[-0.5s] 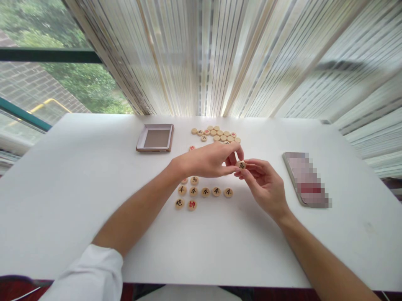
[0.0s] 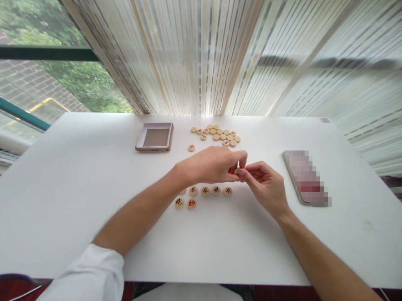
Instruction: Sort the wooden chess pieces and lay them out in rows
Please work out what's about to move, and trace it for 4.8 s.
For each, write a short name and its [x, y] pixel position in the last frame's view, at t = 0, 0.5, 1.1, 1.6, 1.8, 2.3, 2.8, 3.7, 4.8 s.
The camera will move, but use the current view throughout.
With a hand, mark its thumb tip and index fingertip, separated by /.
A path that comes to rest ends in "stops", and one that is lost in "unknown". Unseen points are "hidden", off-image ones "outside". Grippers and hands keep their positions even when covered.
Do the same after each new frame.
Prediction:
wooden chess piece with black horse character: [239, 171] [233, 174] [207, 181] [204, 181] stops
left hand: [242, 178]/[239, 172] [235, 178]/[230, 173] [213, 185]/[205, 181] [206, 182]/[202, 176] [206, 179]/[202, 175] [209, 183]/[201, 172] [206, 171]/[199, 166] [208, 170]/[195, 163] [206, 167]/[196, 162]
right hand: [240, 173]/[242, 171] [237, 177]/[236, 173] [234, 179]/[234, 174] [236, 178]/[234, 175] [236, 178]/[235, 176] [236, 178]/[234, 176] [234, 178]/[228, 169] [230, 180]/[221, 168] [220, 198]/[213, 190]

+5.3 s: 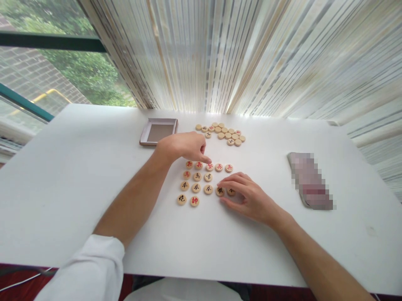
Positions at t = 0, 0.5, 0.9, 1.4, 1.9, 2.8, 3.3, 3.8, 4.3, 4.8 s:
wooden chess piece with black character: [221, 135] [221, 135] [221, 135] [222, 136] [220, 138] [250, 160] [250, 163] [248, 165] [248, 168] [247, 163]
left hand: [211, 164]/[200, 159] [207, 148]/[204, 148] [207, 135]/[208, 130] [221, 143]/[226, 138] [217, 143]/[221, 140] [249, 164]/[252, 161] [251, 171]/[251, 161] [247, 169]/[245, 166] [248, 175]/[249, 168] [246, 169]/[248, 163]
right hand: [225, 198]/[218, 188] [233, 195]/[226, 190] [237, 187]/[229, 178] [241, 180]/[234, 173] [242, 178]/[236, 174] [250, 170]/[252, 158] [252, 169]/[253, 159] [250, 167]/[251, 163] [252, 166]/[252, 166] [250, 167]/[250, 161]

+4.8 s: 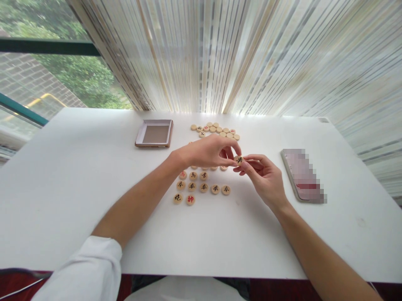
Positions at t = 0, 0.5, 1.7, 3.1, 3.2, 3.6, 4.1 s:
left hand: [239, 165]/[241, 160] [240, 169]/[243, 164] [240, 166]/[241, 158] [246, 165]/[233, 176] [246, 165]/[232, 176] [242, 165]/[233, 171] [236, 164]/[230, 168]
right hand: [243, 164]/[243, 158] [240, 165]/[242, 160] stops

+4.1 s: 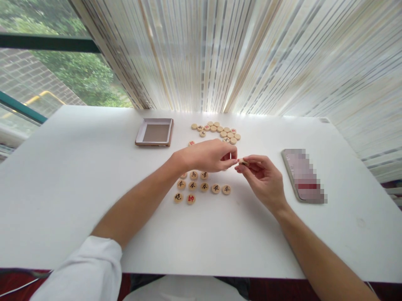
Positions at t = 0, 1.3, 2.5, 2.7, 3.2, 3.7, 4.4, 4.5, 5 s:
wooden chess piece with black character: [242, 162] [240, 162] [239, 163] [239, 163] [238, 164] [230, 177] [220, 190] [219, 191] [212, 209]
left hand: [237, 164]/[231, 168] [238, 166]/[229, 167] [242, 167]/[227, 176] [240, 166]/[227, 176] [224, 160]/[224, 165] [215, 152]/[219, 153] [217, 149]/[218, 151] stops
right hand: [241, 168]/[245, 160] [240, 169]/[240, 158] [237, 172]/[241, 160] [237, 172]/[241, 160] [236, 172]/[241, 161] [230, 180]/[233, 175] [228, 195]/[218, 190] [225, 196]/[216, 191] [209, 213]/[208, 214]

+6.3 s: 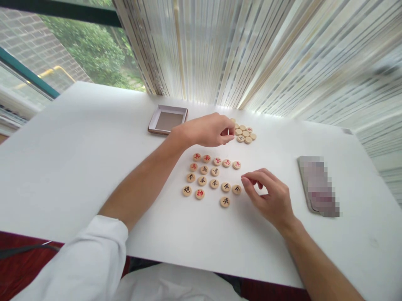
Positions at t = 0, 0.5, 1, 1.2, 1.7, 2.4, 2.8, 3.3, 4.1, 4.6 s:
wooden chess piece with red general character: [200, 194] [201, 194] [212, 198] stops
wooden chess piece with black character: hidden hidden hidden hidden hidden [217, 118] [218, 119] [219, 118] [230, 184] [240, 187]
left hand: [231, 140]/[232, 141] [231, 140]/[230, 141] [229, 139]/[230, 141] [228, 140]/[229, 140] [228, 132]/[228, 132] [215, 122]/[217, 118] [216, 126]/[216, 121] [220, 123]/[221, 117] [225, 187]/[235, 173] [229, 190]/[234, 178]
right hand: [245, 181]/[244, 182] [205, 223]/[200, 199] [220, 210]/[213, 202] [234, 195]/[230, 191] [262, 161]/[260, 161] [269, 156]/[264, 158] [269, 156]/[264, 158] [268, 157]/[263, 158] [230, 183]/[231, 185] [237, 190]/[237, 181]

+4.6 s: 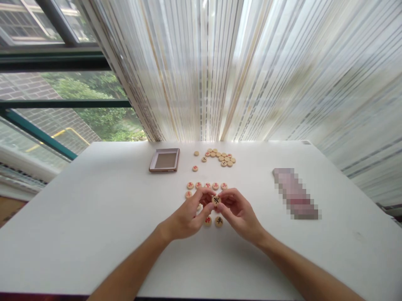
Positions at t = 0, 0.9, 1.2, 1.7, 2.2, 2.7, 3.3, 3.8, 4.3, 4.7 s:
wooden chess piece with black character: [216, 201] [217, 200] [216, 201] [216, 201] [215, 200] [215, 205] [218, 212] [216, 211] [216, 204] [216, 200]
left hand: [214, 206]/[217, 197] [216, 206]/[217, 196] [215, 209]/[218, 196] [212, 208]/[218, 194] [213, 209]/[217, 196] [215, 212]/[217, 200] [217, 218]/[219, 210] [218, 217]/[218, 212] [215, 213]/[217, 200] [213, 208]/[218, 192]
right hand: [219, 206]/[219, 198] [222, 208]/[221, 199] [221, 208]/[220, 199] [221, 207]/[220, 197] [221, 208]/[219, 197] [221, 207]/[219, 200] [215, 215]/[217, 210] [216, 210]/[218, 212] [223, 203]/[220, 198] [220, 206]/[221, 196]

